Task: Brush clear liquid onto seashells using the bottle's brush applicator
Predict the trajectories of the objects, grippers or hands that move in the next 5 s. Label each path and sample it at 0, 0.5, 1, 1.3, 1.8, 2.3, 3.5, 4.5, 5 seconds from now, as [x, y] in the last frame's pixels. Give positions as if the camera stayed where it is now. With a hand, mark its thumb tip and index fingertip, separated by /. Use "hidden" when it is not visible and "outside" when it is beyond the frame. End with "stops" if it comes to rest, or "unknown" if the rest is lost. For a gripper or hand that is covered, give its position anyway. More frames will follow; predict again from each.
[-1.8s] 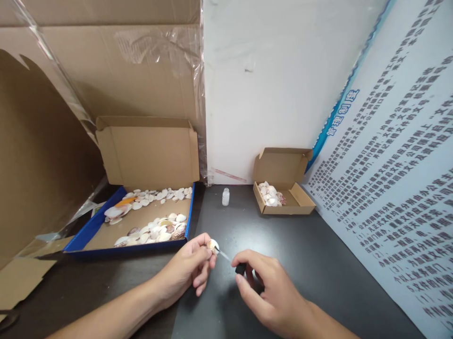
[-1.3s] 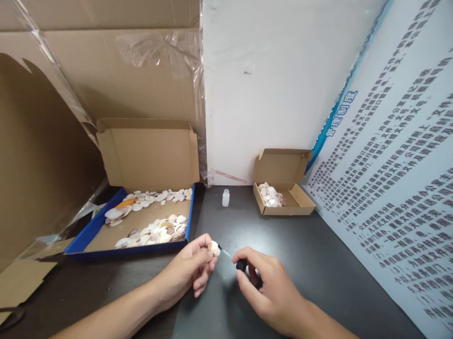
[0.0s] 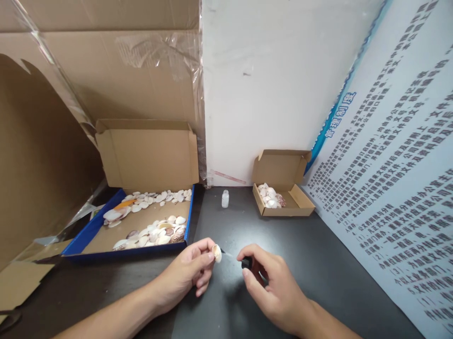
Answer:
left hand: [220, 252]/[215, 258] [220, 249]/[214, 254] [220, 252]/[216, 257] [220, 251]/[216, 260] [222, 254]/[217, 258] [220, 255]/[216, 258] [223, 259]/[213, 260] [222, 261]/[214, 261] [222, 264]/[216, 264]
right hand: [243, 275]/[236, 269] [241, 274]/[234, 266] [239, 271]/[232, 264] [235, 278]/[230, 269] [237, 274]/[230, 264] [240, 263]/[237, 260] [244, 265]/[236, 259] [245, 262]/[237, 257] [246, 266]/[237, 261]

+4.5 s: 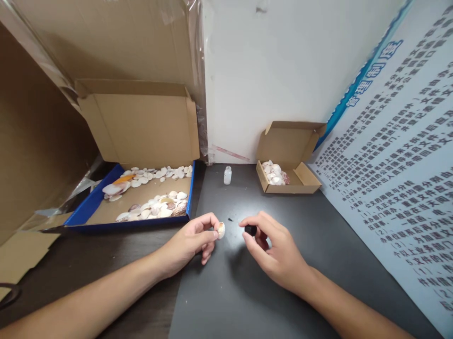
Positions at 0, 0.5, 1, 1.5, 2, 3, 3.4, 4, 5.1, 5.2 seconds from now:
black cap with brush applicator: [249, 229] [250, 233] [251, 233] [251, 231] [250, 236] [252, 241] [255, 241] [255, 240] [251, 236] [251, 236]
right hand: [247, 236]/[239, 231] [249, 239]/[239, 235] [249, 241]/[241, 233] [249, 237]/[244, 230] [246, 242]/[242, 237] [250, 247]/[247, 242] [252, 249]/[247, 242] [251, 244]/[249, 243] [248, 244]/[242, 235] [249, 246]/[240, 236]

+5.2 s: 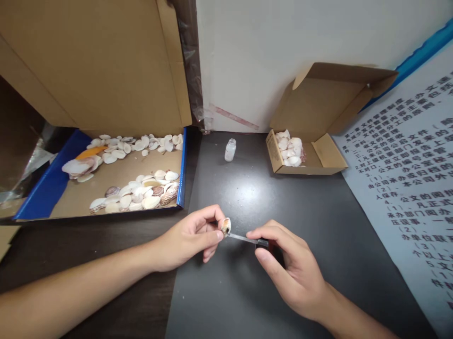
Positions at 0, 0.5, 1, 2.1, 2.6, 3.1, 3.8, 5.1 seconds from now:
black cap with brush applicator: [260, 243] [260, 240] [265, 242] [264, 237] [262, 235] [265, 239] [263, 234] [260, 241]
left hand: [231, 233]/[221, 234] [232, 237]/[220, 236] [231, 238]/[220, 237] [229, 236]/[218, 236] [228, 235]/[218, 234] [224, 228]/[214, 226] stops
right hand: [256, 253]/[247, 243] [256, 247]/[249, 237] [257, 246]/[249, 237] [259, 244]/[255, 244] [257, 236]/[254, 234] [257, 241]/[255, 240] [255, 238]/[256, 237] [251, 244]/[250, 243]

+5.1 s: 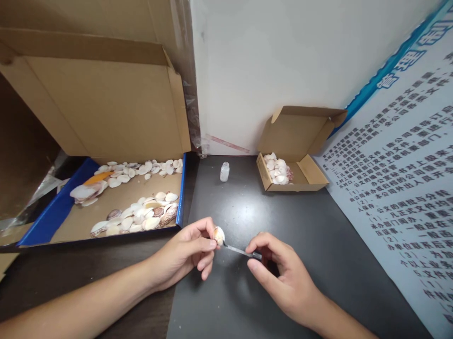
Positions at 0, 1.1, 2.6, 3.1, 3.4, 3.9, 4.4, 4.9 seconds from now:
small white and tan seashell: [219, 236] [220, 240] [220, 245] stops
black cap with brush applicator: [255, 256] [255, 258] [254, 259] [252, 252] [253, 247] [254, 259] [254, 248] [254, 246]
left hand: [220, 244]/[213, 243] [222, 249]/[214, 247] [223, 251]/[213, 248] [224, 253]/[214, 252] [225, 250]/[215, 250] stops

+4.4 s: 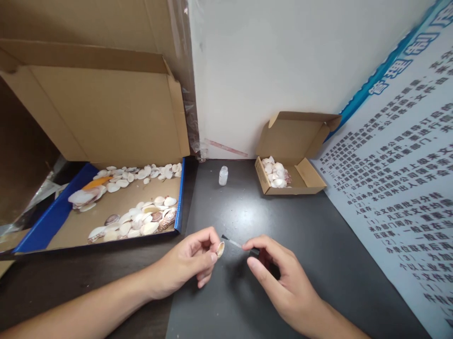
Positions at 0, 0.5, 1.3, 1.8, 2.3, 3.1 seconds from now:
black cap with brush applicator: [253, 252] [253, 250] [254, 257] [252, 262] [258, 270] [252, 252]
right hand: [251, 262]/[243, 260] [252, 259]/[244, 256] [251, 264]/[242, 260] [247, 269]/[241, 266] [250, 279]/[244, 274] [247, 260]/[241, 256]

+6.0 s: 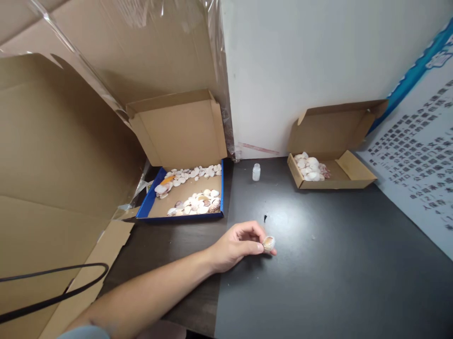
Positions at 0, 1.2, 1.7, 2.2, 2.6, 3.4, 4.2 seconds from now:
small white and tan seashell: [268, 244] [268, 245] [269, 245] [260, 233] [262, 221] [258, 213] [261, 217]
black cap with brush applicator: [265, 227] [265, 227] [265, 227] [265, 227] [265, 227] [287, 221] [288, 227]
left hand: [267, 251]/[263, 247] [267, 250]/[264, 249] [268, 252]/[263, 250] [256, 240]/[256, 240] [260, 225]/[259, 226] [259, 210]/[255, 218] [262, 217]/[255, 220]

